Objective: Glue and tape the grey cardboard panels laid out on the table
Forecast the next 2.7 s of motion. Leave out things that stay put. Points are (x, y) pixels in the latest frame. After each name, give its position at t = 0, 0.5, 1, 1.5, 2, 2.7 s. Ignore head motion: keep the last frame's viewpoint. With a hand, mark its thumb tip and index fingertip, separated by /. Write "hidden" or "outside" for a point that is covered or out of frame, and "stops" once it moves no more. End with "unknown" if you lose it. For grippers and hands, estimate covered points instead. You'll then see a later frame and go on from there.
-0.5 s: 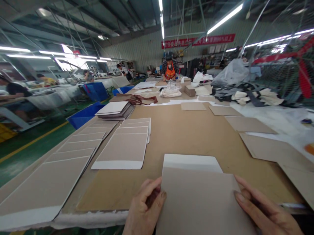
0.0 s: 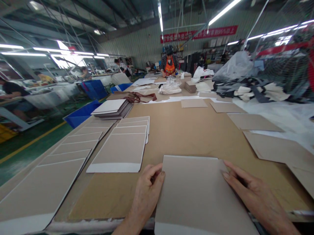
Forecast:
grey cardboard panel: (199, 193) (196, 187) (194, 184) (193, 182) (194, 182) (195, 184)
white backing board: (196, 230) (196, 230) (196, 230) (188, 156) (189, 155) (191, 157)
right hand: (225, 173)/(222, 163) (222, 170)/(220, 162) (219, 169)/(219, 163) (218, 167)/(217, 163) (217, 166)/(217, 167) (217, 172)/(219, 170)

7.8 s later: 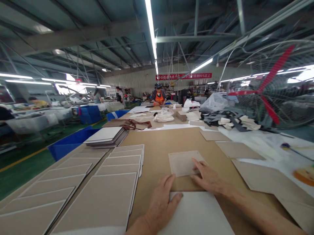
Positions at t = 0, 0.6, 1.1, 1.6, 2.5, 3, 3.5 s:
grey cardboard panel: (187, 163) (189, 164) (189, 157) (199, 166) (203, 172) (215, 187) outside
left hand: (178, 194)/(174, 177) (178, 177)/(171, 167) (180, 184)/(173, 167) (165, 167)/(170, 174) unknown
right hand: (195, 170)/(194, 156) (208, 168)/(210, 162) (193, 158)/(194, 155) (204, 178)/(190, 165) (247, 214)/(235, 184) (239, 207)/(236, 191) outside/(249, 221)

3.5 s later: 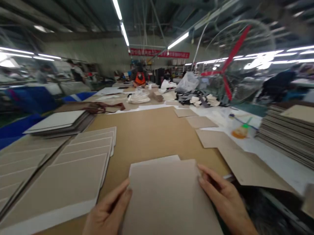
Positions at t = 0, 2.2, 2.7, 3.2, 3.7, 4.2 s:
grey cardboard panel: (167, 201) (159, 183) (157, 177) (160, 182) (160, 189) (162, 187)
white backing board: (155, 160) (154, 158) (152, 156) (153, 158) (153, 159) (172, 223)
right hand: (200, 179)/(196, 168) (179, 167)/(176, 161) unknown

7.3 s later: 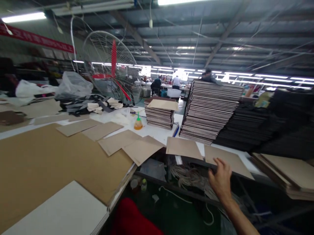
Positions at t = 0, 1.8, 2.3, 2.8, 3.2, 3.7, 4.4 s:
grey cardboard panel: (228, 161) hidden outside outside outside outside outside

